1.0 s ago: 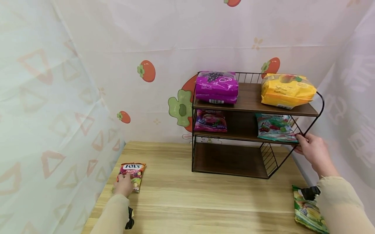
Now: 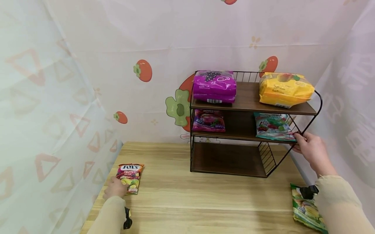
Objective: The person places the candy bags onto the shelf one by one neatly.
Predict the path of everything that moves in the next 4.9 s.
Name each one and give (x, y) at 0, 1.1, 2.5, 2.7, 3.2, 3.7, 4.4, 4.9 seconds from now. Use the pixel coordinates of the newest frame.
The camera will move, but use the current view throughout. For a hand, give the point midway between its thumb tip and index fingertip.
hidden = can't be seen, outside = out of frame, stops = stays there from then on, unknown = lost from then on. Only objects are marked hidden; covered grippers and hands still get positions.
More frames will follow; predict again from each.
red Fox's Fruits candy bag: (129, 178) (129, 179) (135, 172) (137, 171) (142, 170) (147, 170) (156, 170) (162, 171)
left hand: (117, 184) (114, 184) (122, 176) (124, 175) (127, 175) (132, 175) (141, 174) (146, 174)

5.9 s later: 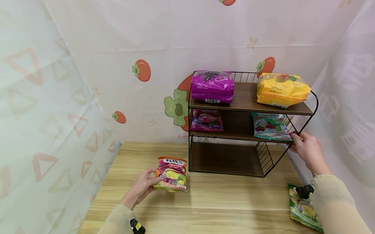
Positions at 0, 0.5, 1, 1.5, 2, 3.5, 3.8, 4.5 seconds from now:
red Fox's Fruits candy bag: (172, 174) (176, 177) (182, 178) (188, 179) (194, 179) (206, 175) stops
left hand: (156, 177) (161, 179) (167, 179) (173, 180) (180, 179) (194, 175) stops

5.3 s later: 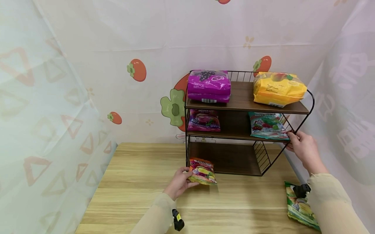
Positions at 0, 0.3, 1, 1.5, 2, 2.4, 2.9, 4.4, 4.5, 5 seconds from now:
red Fox's Fruits candy bag: (202, 172) (202, 170) (203, 169) (202, 168) (202, 166) (201, 164) (201, 163) (202, 160) stops

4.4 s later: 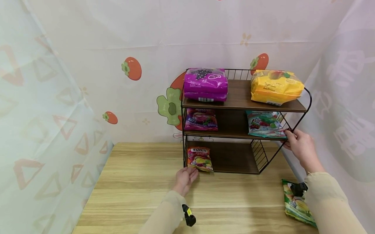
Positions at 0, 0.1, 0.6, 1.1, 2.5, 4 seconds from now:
left hand: (186, 168) (185, 168) (186, 171) (181, 165) (183, 136) (182, 127)

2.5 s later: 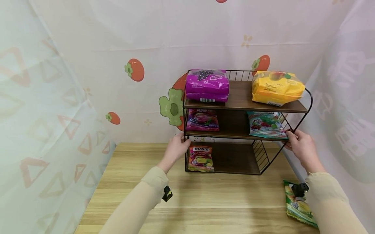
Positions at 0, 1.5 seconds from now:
left hand: (185, 136) (184, 128)

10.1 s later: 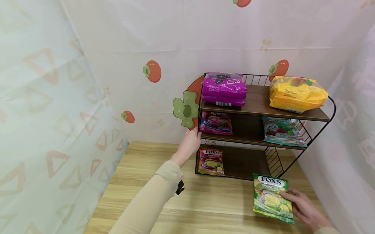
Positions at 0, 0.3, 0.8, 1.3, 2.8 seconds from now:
green Fox's candy bag: hidden (270, 195) (267, 192) (264, 190) (260, 186)

